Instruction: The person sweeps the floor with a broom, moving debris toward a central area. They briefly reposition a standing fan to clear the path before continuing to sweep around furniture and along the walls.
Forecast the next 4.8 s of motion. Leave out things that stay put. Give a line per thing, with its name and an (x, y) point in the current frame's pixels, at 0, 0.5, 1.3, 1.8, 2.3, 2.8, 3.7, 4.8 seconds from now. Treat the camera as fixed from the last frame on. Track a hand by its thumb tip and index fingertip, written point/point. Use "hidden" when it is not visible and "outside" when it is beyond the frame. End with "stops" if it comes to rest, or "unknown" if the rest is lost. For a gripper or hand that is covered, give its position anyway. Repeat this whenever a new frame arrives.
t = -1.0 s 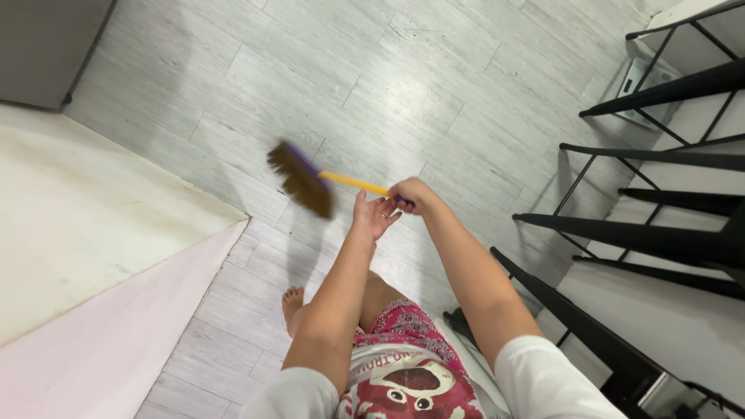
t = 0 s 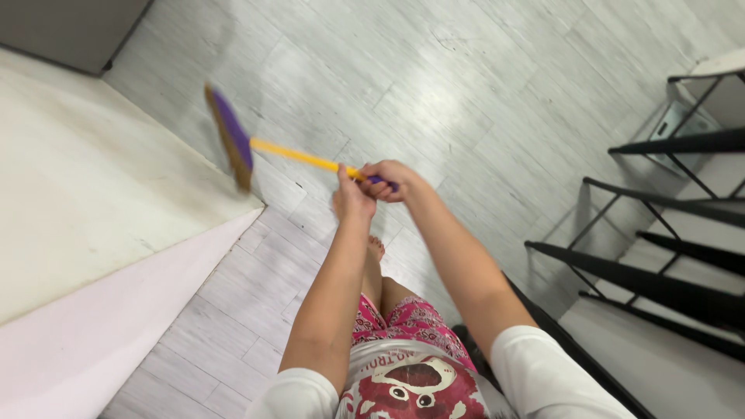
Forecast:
broom with yellow handle and purple head: (274, 149) (360, 82) (220, 111) outside outside (116, 57) outside outside
left hand: (339, 168)/(363, 170) (354, 139)/(376, 147) (275, 109)/(289, 116) (343, 45)/(360, 54) (282, 15)/(299, 17) (174, 59)/(189, 57) outside outside
right hand: (361, 169)/(368, 180) (388, 134)/(386, 133) (278, 116)/(287, 114) (364, 43)/(361, 46) (284, 3)/(285, 4) (180, 68)/(184, 70) outside outside

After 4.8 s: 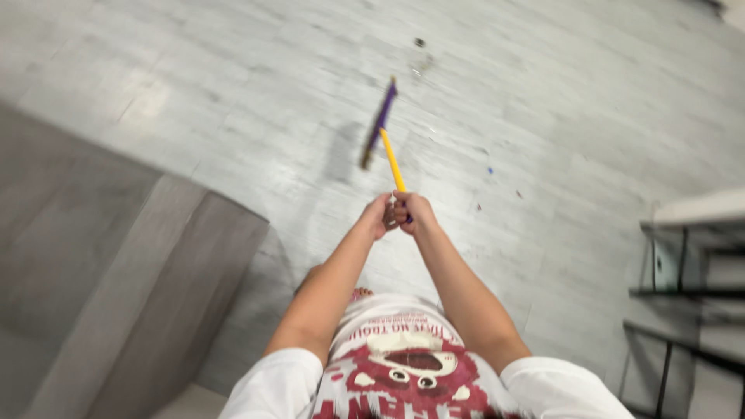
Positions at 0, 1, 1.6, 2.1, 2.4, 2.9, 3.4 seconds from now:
broom with yellow handle and purple head: (388, 144) (491, 189) (545, 379) (517, 286) (544, 259) (510, 284) (509, 171)
left hand: (388, 194)/(393, 204) (443, 252)/(447, 258) (484, 374)/(472, 377) (477, 314)/(472, 323) (492, 311)/(489, 325) (492, 288)/(488, 300) (483, 220)/(479, 233)
right hand: (395, 191)/(399, 197) (443, 254)/(437, 251) (487, 372)/(477, 371) (485, 317)/(480, 315) (495, 316)/(489, 311) (481, 293)/(479, 293) (490, 223)/(482, 223)

